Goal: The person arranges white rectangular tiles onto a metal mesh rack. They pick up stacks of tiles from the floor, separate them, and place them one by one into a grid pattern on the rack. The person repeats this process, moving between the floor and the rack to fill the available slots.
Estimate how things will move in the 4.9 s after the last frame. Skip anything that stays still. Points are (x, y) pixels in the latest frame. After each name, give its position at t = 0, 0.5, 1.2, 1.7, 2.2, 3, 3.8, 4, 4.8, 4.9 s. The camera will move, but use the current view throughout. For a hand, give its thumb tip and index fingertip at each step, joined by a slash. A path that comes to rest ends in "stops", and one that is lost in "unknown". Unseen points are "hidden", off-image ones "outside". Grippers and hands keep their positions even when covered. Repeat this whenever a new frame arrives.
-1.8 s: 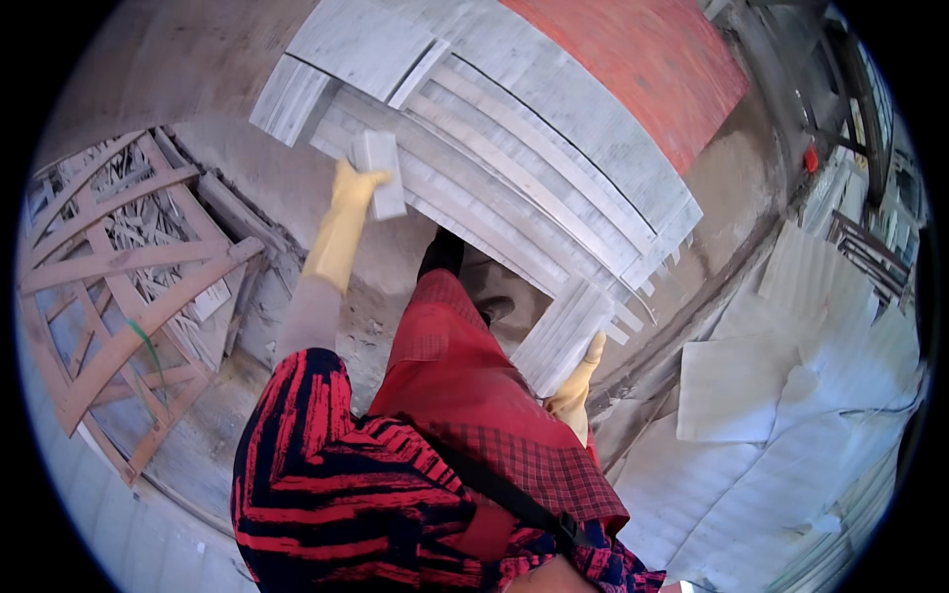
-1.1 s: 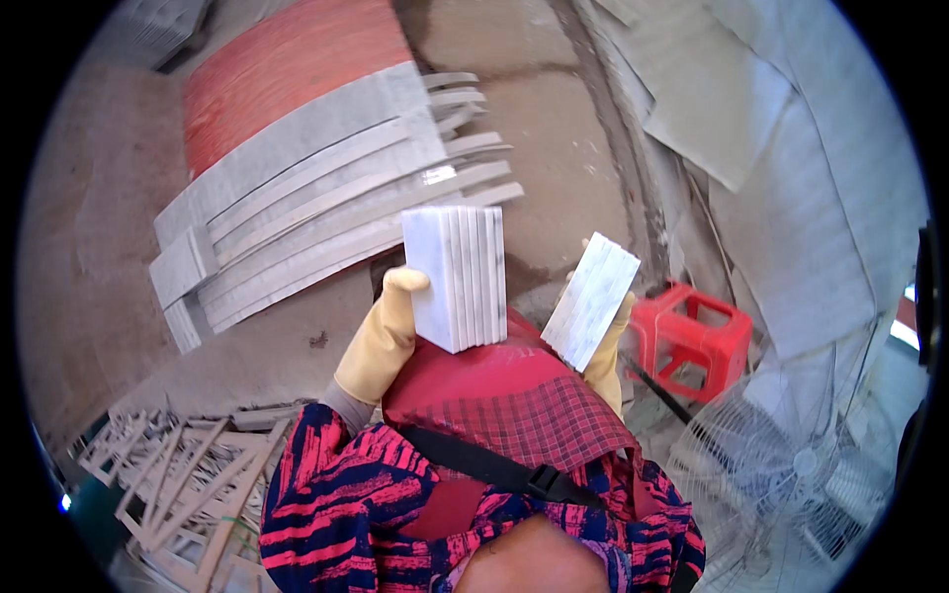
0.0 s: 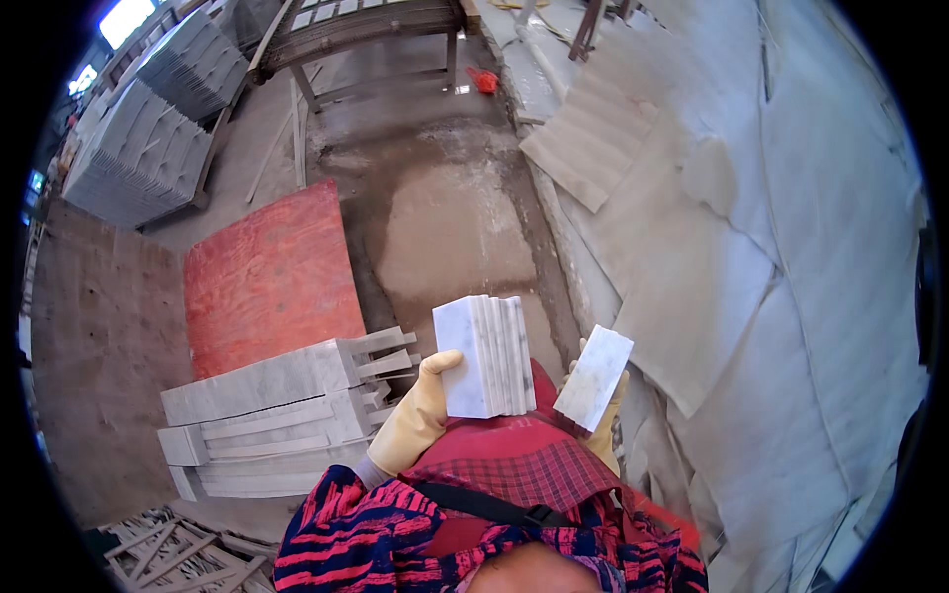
stack of white marble tiles: (483, 356) (424, 141) (344, 56) (354, 20) (350, 21) outside stops
stack of white marble tiles: (593, 378) (531, 124) (418, 29) (426, 5) outside outside outside stops
left hand: (454, 355)/(502, 335) (403, 134)/(424, 134) (334, 46)/(347, 52) (355, 9)/(350, 15) (351, 11)/(350, 18) outside outside/(356, 1) stops
right hand: (627, 374)/(589, 346) (556, 108)/(518, 116) (431, 8)/(417, 30) outside/(425, 6) outside/(433, 0) outside outside outside outside outside

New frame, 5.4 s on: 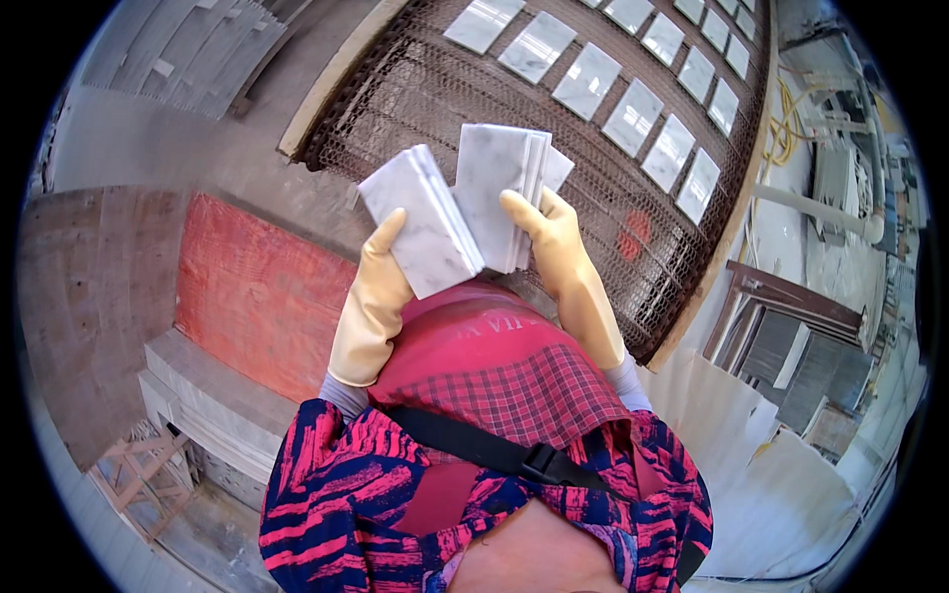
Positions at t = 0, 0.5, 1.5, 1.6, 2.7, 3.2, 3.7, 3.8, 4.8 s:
stack of white marble tiles: (421, 219) (318, 266) (349, 228) (350, 227) (370, 225) (432, 217) (582, 235) (591, 220) (610, 230)
small stack of white marble tiles: (498, 193) (411, 115) (419, 121) (417, 120) (432, 105) stops
left hand: (392, 212)/(447, 200) (287, 274)/(315, 232) (324, 231)/(368, 199) (325, 230)/(369, 198) (350, 226)/(395, 202) (420, 231)/(472, 189) (478, 171)/(489, 153) (462, 175)/(475, 161) unknown
right hand: (501, 191)/(492, 186) (415, 104)/(416, 115) (466, 118)/(458, 122) (465, 116)/(458, 119) (531, 132)/(543, 130) (446, 234)/(436, 207) (599, 237)/(589, 227) (602, 218)/(593, 214) (635, 230)/(619, 235)

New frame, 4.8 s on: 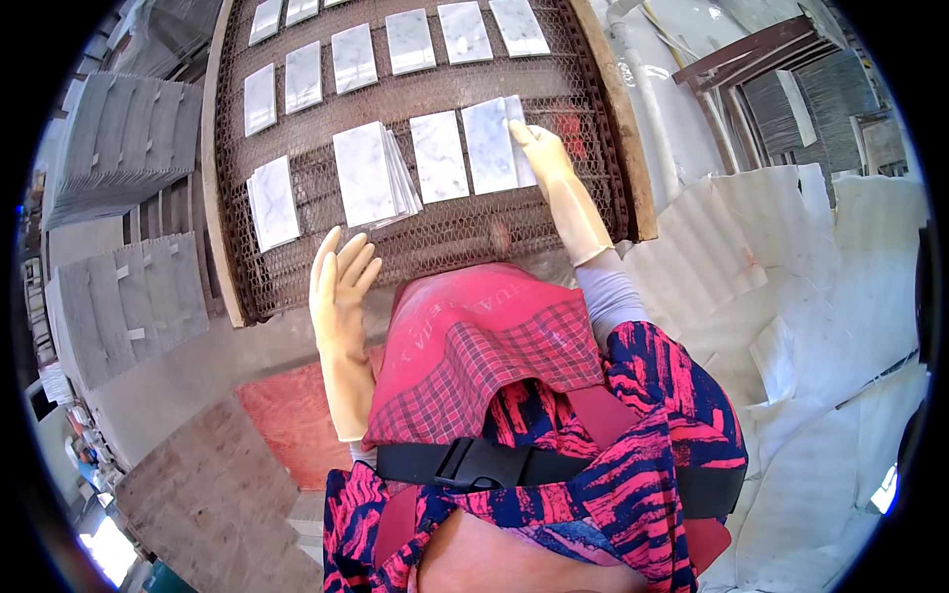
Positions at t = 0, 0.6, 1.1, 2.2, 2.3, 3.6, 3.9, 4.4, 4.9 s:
stack of white marble tiles: (372, 175) (372, 175) (372, 175) (372, 175) (372, 175) (346, 175) (355, 227) (441, 235) (493, 235)
white marble tile: hidden (483, 147) (483, 147) (500, 126) (497, 125) (489, 126) stops
white marble tile: hidden (536, 139) (548, 138) (557, 124) stops
right hand: (511, 123)/(512, 139) (548, 124)/(551, 128) (559, 124)/(564, 125) (480, 137)/(514, 99) (480, 137)/(512, 100) (345, 198)/(369, 156) (373, 210)/(384, 204) (438, 226)/(455, 204) (490, 231)/(518, 206)

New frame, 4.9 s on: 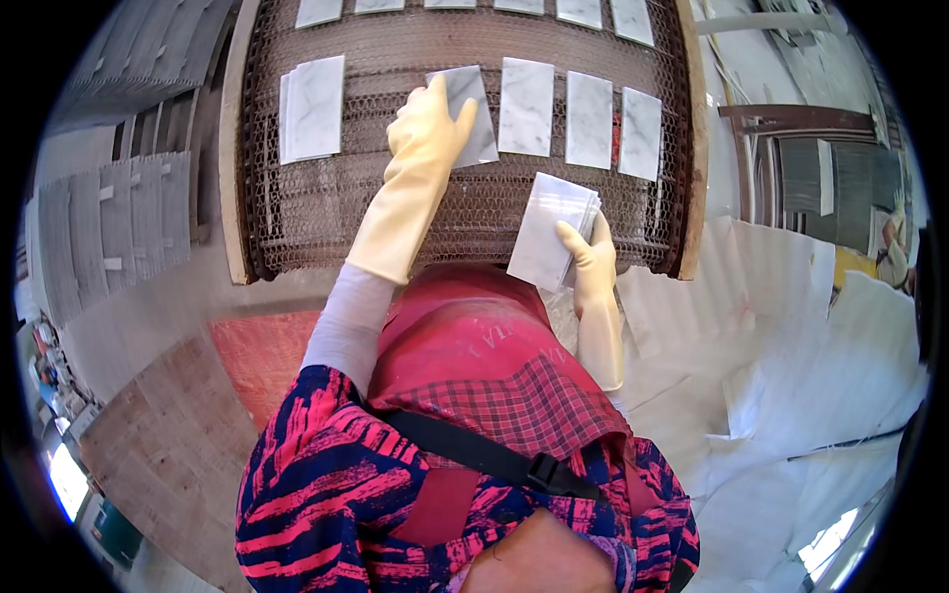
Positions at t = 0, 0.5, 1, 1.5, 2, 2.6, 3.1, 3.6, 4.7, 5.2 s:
grey veined marble tile: (464, 116) (449, 101) (438, 102) stops
white marble tile: hidden hidden hidden hidden hidden (265, 179) (303, 263) (295, 271) stops
left hand: (475, 111)/(440, 87) (473, 91)/(445, 67) (379, 84)/(345, 55) (308, 99)/(292, 75) (340, 83)/(317, 62) (291, 144)/(287, 110) (299, 214)/(287, 193) (411, 112)/(388, 84) (341, 111)/(322, 83) (343, 102)/(320, 79)

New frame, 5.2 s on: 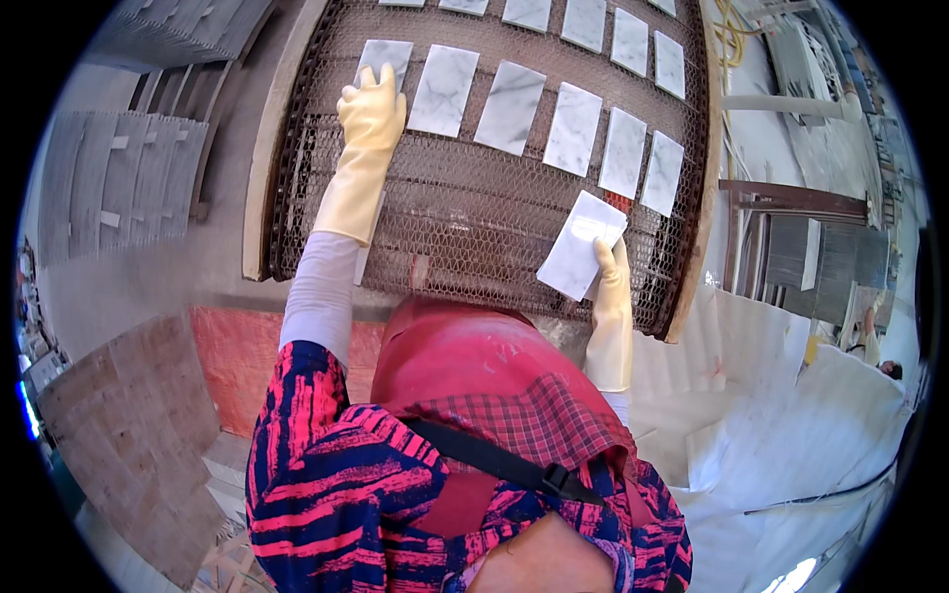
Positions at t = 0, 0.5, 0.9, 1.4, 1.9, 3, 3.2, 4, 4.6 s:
stack of white marble tiles: (581, 246) (585, 240) (592, 234) (558, 247) (466, 271) (348, 300) (359, 299) (393, 281) (515, 262)
white marble tile: (368, 245) (360, 211) (359, 222) (367, 229) stops
grey marble tile: hidden hidden hidden hidden hidden (451, 267) (471, 269) (502, 262) (502, 262)
white marble tile: hidden hidden hidden hidden hidden hidden hidden (542, 240) (512, 218)
left hand: (401, 94)/(386, 65) (376, 231)/(352, 195) (381, 237)/(360, 211) (424, 246)/(405, 213) (444, 265)/(476, 254) (328, 322)/(352, 276) (338, 319)/(366, 272) (370, 297)/(411, 252) (492, 251)/(493, 232)
right hand: (598, 243)/(603, 225) (603, 235)/(604, 219) (606, 227)/(610, 212) (569, 242)/(580, 221) (474, 265)/(478, 242) (477, 216)/(480, 211) (504, 220)/(506, 213) (566, 232)/(568, 225) (531, 263)/(523, 255)

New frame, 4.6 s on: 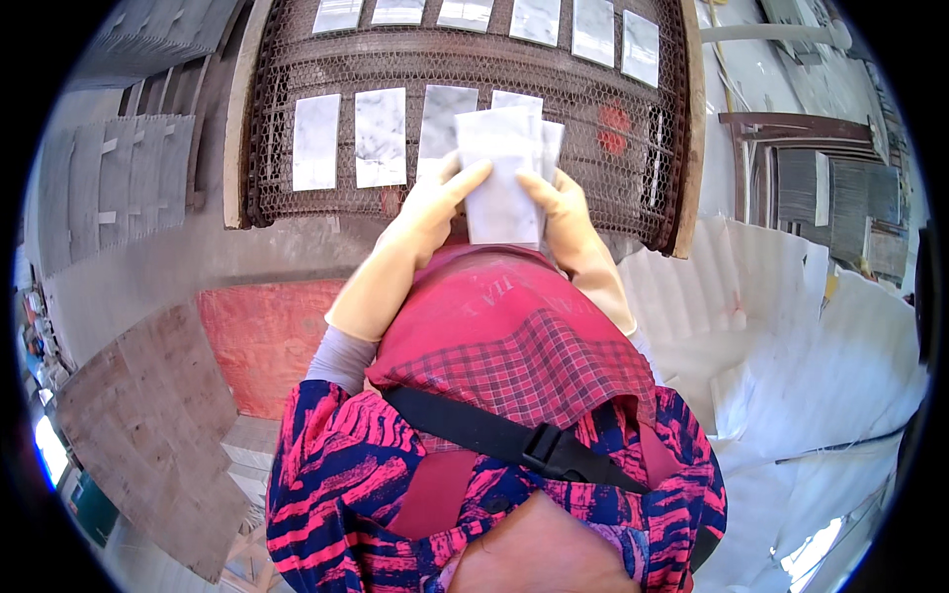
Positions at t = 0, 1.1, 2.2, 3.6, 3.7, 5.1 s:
stack of white marble tiles: (504, 175) (609, 159) hidden hidden hidden hidden
white marble tile: (316, 142) (316, 142) (316, 142) (296, 125) (294, 123) (278, 141)
grey marble tile: (445, 126) (429, 122) (427, 115) (420, 113) stops
white marble tile: hidden hidden (682, 194) (564, 163) (563, 163) (486, 241)
left hand: (474, 163)/(475, 146) (432, 163)/(416, 125) (430, 159)/(414, 124) (322, 149)/(303, 130) (322, 149)/(303, 129) (476, 286)/(481, 249)
right hand: (522, 172)/(512, 167) (606, 149)/(602, 150) (694, 185)/(688, 179) (577, 158)/(573, 156) (576, 160)/(573, 157) (508, 250)/(492, 241)

